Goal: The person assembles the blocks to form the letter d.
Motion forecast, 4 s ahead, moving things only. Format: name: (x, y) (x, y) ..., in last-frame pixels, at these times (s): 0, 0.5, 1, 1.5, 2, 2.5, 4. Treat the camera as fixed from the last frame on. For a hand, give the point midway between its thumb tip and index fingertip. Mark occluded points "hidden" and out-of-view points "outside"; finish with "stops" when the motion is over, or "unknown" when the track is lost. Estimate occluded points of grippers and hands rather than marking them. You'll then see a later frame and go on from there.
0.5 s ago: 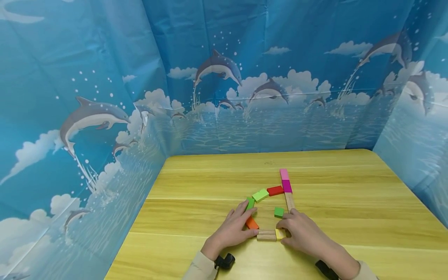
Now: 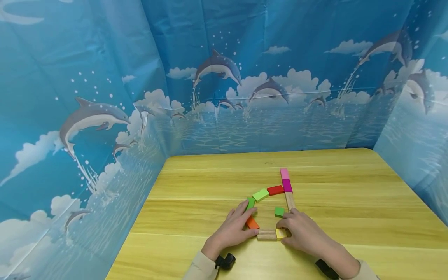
green square block: (279, 212) (279, 212) (279, 212) (279, 212) (279, 212) (279, 212) (286, 222)
right hand: (286, 236) (287, 227) (288, 209) (284, 206) (284, 211) (284, 212) (291, 223)

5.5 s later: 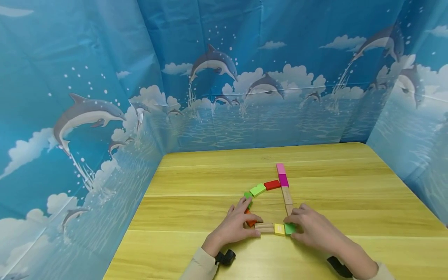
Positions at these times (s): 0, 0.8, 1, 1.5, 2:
right hand: (294, 230) (291, 232) (290, 232) (289, 228) (299, 206)

